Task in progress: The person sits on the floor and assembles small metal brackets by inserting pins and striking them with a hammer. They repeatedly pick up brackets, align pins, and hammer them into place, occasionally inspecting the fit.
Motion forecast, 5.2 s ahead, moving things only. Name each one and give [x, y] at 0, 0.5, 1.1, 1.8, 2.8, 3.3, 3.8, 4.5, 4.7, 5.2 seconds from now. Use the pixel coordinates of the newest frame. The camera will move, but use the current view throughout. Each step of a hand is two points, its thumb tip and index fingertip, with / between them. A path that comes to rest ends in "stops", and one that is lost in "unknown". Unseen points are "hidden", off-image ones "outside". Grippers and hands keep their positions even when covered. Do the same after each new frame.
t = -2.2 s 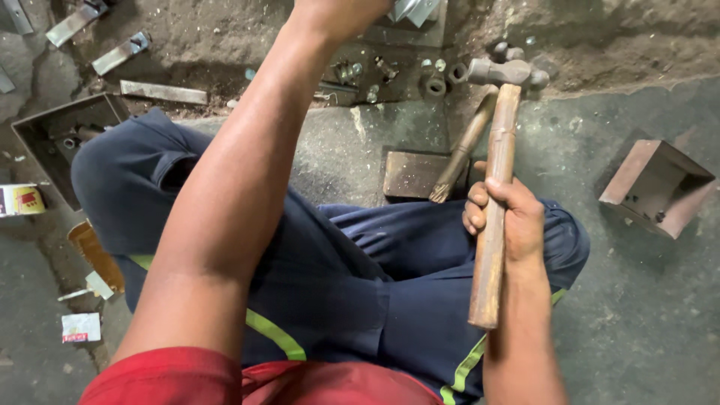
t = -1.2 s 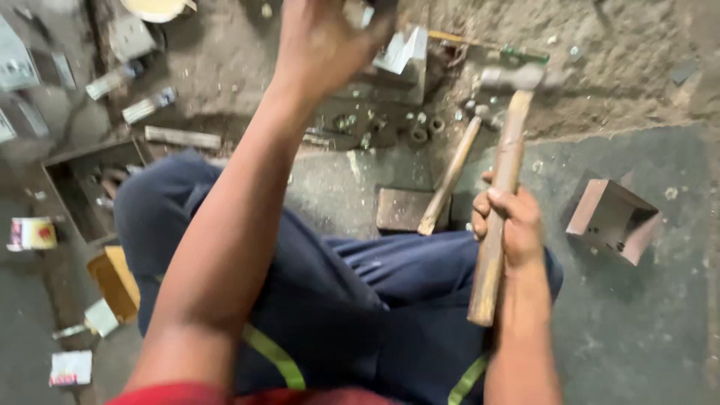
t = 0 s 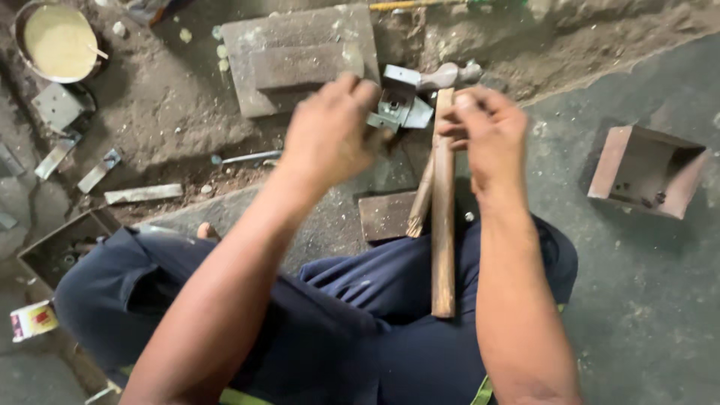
small hammer with frayed handle: [425, 189] [425, 189] [425, 189] [425, 189] [425, 189] [425, 189] [425, 189] [440, 147] [459, 139] outside
metal bracket assembly with pin: [398, 101] [400, 118] [447, 148] [504, 172] [548, 204] [543, 211] [422, 173] [356, 121] [335, 123] [280, 160]
left hand: [385, 132]/[373, 98] [376, 140]/[374, 124] [426, 129]/[423, 155] [500, 245]/[449, 188] [476, 234]/[463, 209] [474, 249]/[460, 214] [400, 127]/[441, 138] [290, 39]/[369, 72] [249, 32]/[352, 66] [123, 67]/[299, 81]
right hand: [463, 99]/[458, 93] [480, 99]/[475, 94] [483, 103]/[451, 105] [560, 156]/[518, 138] [614, 179]/[568, 147] [628, 195]/[562, 144] [478, 129]/[428, 108] [430, 146]/[452, 142] [453, 135]/[458, 129] outside/[509, 388]

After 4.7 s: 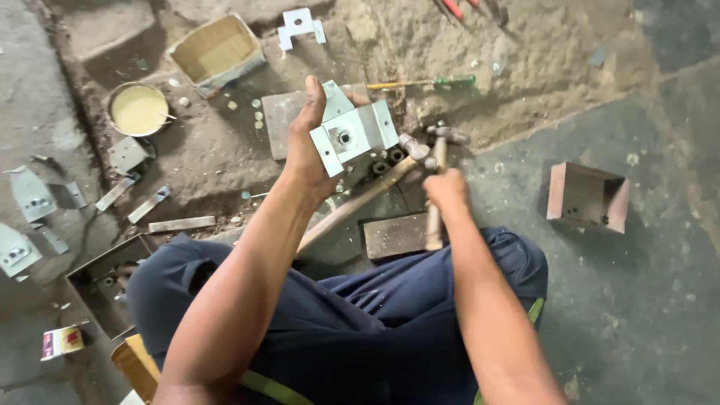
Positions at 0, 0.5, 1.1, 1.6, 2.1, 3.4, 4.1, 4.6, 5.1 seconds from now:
small hammer with frayed handle: [438, 182] [493, 300] [502, 356] [436, 267] [430, 275] [357, 291] stops
metal bracket assembly with pin: [351, 132] [328, 125] [346, 132] [343, 133] [347, 136] [426, 206] [427, 224] [419, 213] [460, 210]
left hand: [305, 77]/[362, 99] [261, 70]/[340, 85] [276, 83]/[356, 94] [282, 85]/[356, 94] [289, 106]/[362, 106] [420, 207]/[402, 188] [420, 199]/[391, 208] [416, 187]/[395, 201] [403, 170]/[392, 181]
right hand: [432, 179]/[436, 176] [459, 319]/[475, 262] [427, 311]/[435, 269] [431, 291]/[436, 260] [429, 263]/[422, 249] [419, 242]/[423, 241] [413, 236]/[416, 236] [407, 234]/[416, 237] [492, 216]/[465, 199]

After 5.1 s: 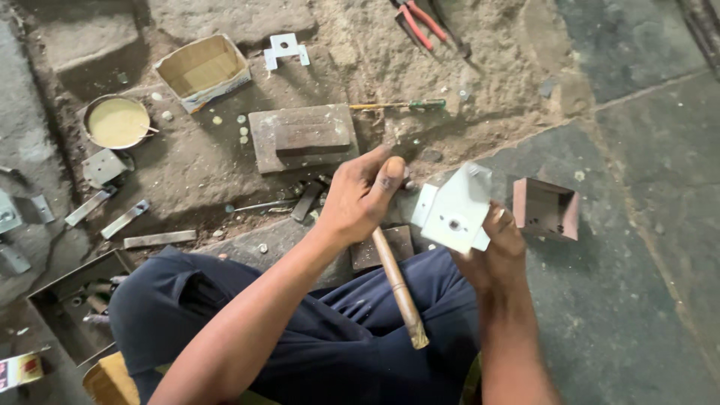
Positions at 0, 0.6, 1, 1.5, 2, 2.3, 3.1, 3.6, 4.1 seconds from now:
metal bracket assembly with pin: [454, 211] [430, 227] [436, 212] [478, 232] [504, 260] [501, 255] [451, 207] [442, 210] [404, 203]
left hand: [407, 176]/[393, 188] [433, 228]/[417, 228] [439, 222]/[419, 233] [481, 287]/[453, 243] [491, 348]/[454, 210] [491, 348]/[454, 209] [436, 206]/[419, 202] [426, 199]/[418, 195] [390, 169]/[419, 185]
right hand: [485, 214]/[458, 201] [454, 185]/[428, 189] [469, 197]/[450, 194] [552, 234]/[503, 212] [614, 256]/[541, 239] [609, 249]/[535, 232] [448, 232]/[451, 193] [447, 221]/[443, 190] [413, 201]/[424, 184]

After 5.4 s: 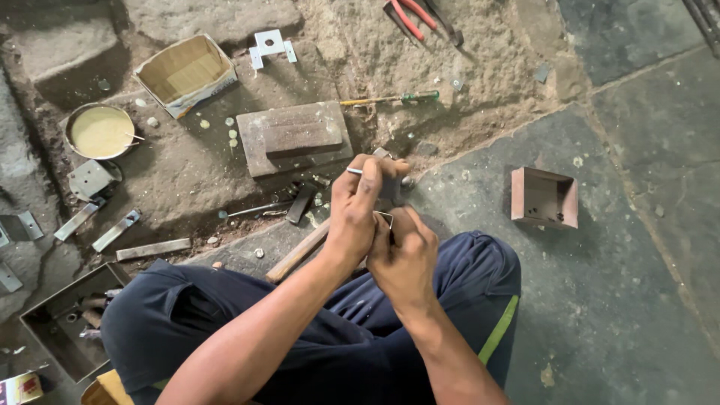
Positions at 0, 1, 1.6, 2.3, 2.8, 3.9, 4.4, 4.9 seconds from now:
small hammer with frayed handle: [388, 276] [388, 276] [388, 276] [387, 275] [441, 267] [399, 249] [392, 280] [390, 279]
metal bracket assembly with pin: [382, 202] [383, 199] [376, 193] [335, 175] [325, 187] [298, 162] [314, 191] [398, 188]
left hand: [374, 166]/[393, 172] [374, 166]/[360, 185] [368, 153]/[378, 177] [249, 123]/[332, 144] [198, 133]/[309, 145] [188, 110]/[279, 123] [204, 135]/[306, 151] [387, 164]/[367, 178]
right hand: [379, 216]/[386, 229] [372, 214]/[382, 220] [367, 214]/[380, 218] [370, 261]/[383, 234] [437, 285]/[446, 240] [406, 274]/[421, 238] [380, 253]/[396, 218] [387, 224]/[413, 182]

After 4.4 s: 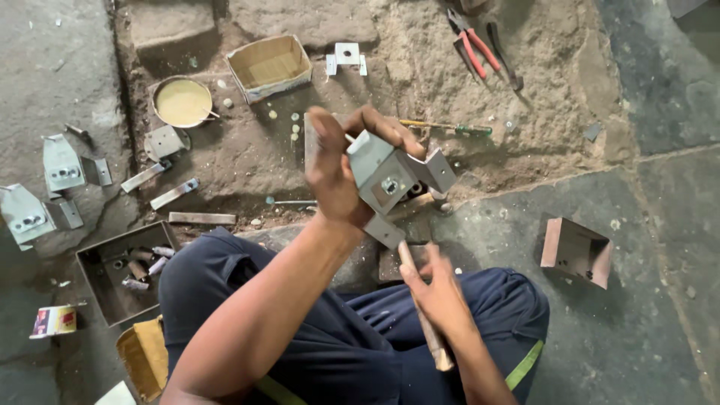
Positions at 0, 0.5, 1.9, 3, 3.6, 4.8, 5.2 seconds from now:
small hammer with frayed handle: [416, 290] [437, 291] stops
metal bracket assembly with pin: [391, 183] [460, 198] [449, 212] [461, 217] [464, 225] [500, 246] [496, 243]
left hand: [316, 115]/[390, 148] [456, 174]/[429, 185] [444, 179]/[432, 188] [463, 220]/[449, 229] [472, 210]/[458, 227] [469, 279]/[479, 252] [480, 272]/[463, 260]
right hand: [408, 263]/[427, 234] [443, 228]/[477, 195] [447, 224]/[450, 227] [497, 202]/[470, 198] [498, 200]/[474, 194] [524, 211]/[502, 206] [529, 203]/[511, 205]

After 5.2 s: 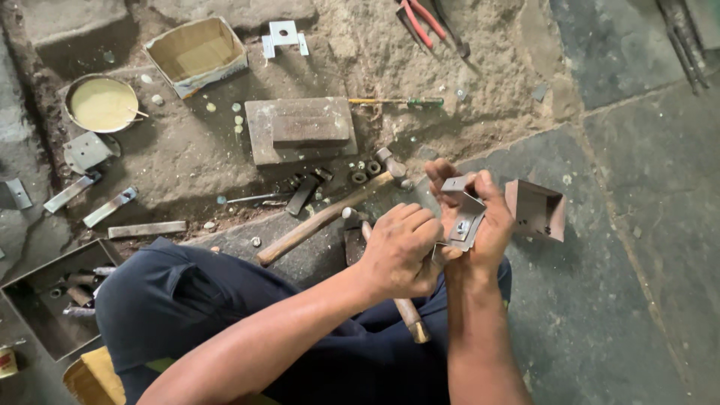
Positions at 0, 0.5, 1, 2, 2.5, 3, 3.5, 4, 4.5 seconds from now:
metal bracket assembly with pin: [460, 220] [464, 217] [437, 238] [435, 228] [431, 232] [422, 213] [428, 204] [452, 215] [420, 232]
left hand: [447, 252]/[429, 243] [455, 256]/[441, 229] [429, 215]/[437, 230] [436, 209]/[431, 218] [435, 215]/[443, 210] [421, 202]/[425, 201] [428, 225]/[429, 213] [393, 175]/[421, 185] [403, 175]/[444, 224]
right hand: [489, 176]/[471, 180] [505, 186]/[476, 177] [458, 246]/[443, 213] [452, 245]/[442, 198] [444, 242]/[438, 198] [440, 211]/[420, 185] [475, 208]/[430, 194] [480, 222]/[466, 217] [441, 197]/[438, 197]

